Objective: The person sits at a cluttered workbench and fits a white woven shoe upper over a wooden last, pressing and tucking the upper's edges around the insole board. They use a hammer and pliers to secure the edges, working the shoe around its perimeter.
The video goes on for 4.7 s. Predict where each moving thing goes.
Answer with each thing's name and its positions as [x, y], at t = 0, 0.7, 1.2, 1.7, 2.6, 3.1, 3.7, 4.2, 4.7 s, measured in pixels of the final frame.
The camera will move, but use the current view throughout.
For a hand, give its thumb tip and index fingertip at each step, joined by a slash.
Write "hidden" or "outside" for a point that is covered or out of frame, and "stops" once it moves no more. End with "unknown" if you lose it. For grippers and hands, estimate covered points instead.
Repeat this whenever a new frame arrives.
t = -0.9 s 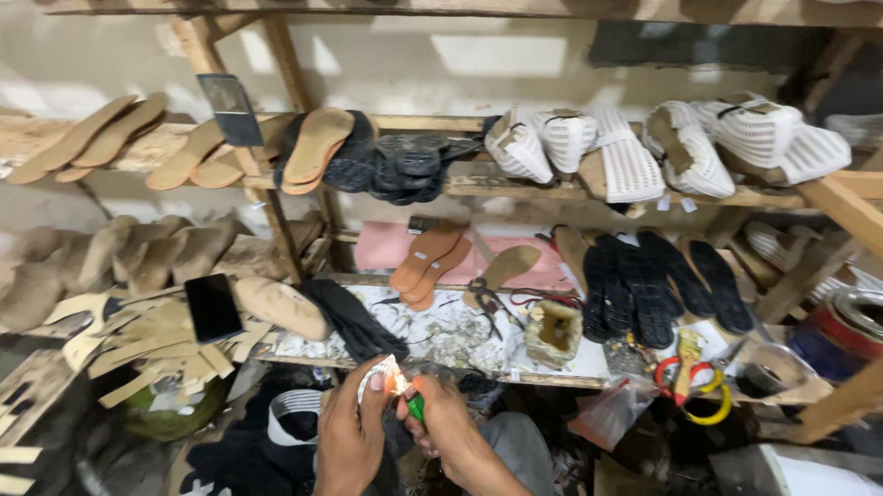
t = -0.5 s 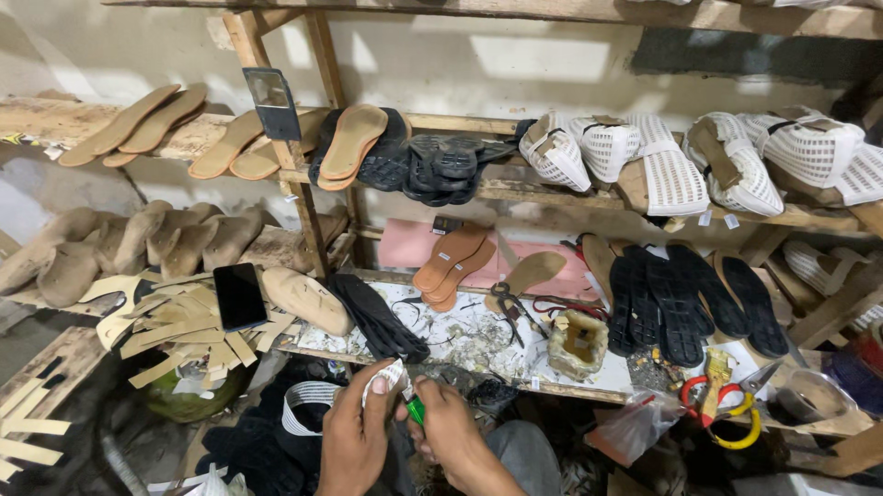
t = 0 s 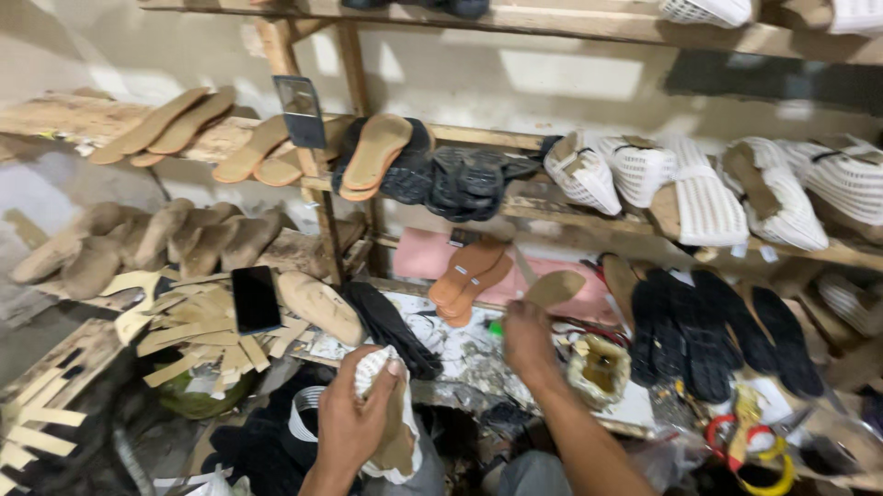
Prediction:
white woven shoe upper on a last: [390, 417] [376, 415] [382, 409] [418, 399] [402, 423] [393, 426] [376, 427] [376, 425] [365, 434]
metal lasting pliers: [513, 330] [491, 339] [451, 405] [471, 388] [451, 386] [443, 387] [425, 383] [399, 392] [395, 395]
left hand: [393, 368]/[376, 351] [356, 353]/[360, 350] [367, 358]/[386, 352] [412, 376]/[422, 367] [400, 378]/[415, 375] [397, 380]/[413, 382] [375, 388]/[374, 379] [371, 400]/[368, 380] [364, 396]/[375, 387]
right hand: [502, 324]/[505, 310] [493, 333]/[476, 340] [450, 391]/[449, 384] [462, 425]/[466, 407] [466, 439]/[454, 403] [447, 442]/[444, 414] [426, 430]/[424, 405] [418, 435]/[422, 430] [413, 440]/[412, 419]

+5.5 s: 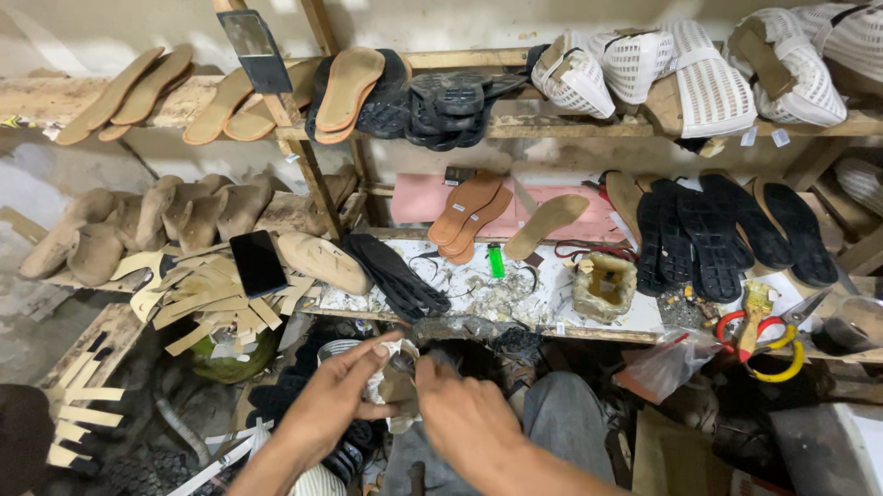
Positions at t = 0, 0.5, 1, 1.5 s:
white woven shoe upper on a last: [393, 384] [412, 386] [401, 387] [388, 395]
metal lasting pliers: [407, 365] [431, 358] [415, 375] [410, 382]
left hand: [382, 354]/[405, 338] [401, 369]/[401, 344] [388, 364]/[404, 341] [386, 386]/[390, 352]
right hand: [441, 402]/[435, 374] [467, 401]/[452, 372] [444, 407]/[441, 384] [435, 416]/[439, 408]

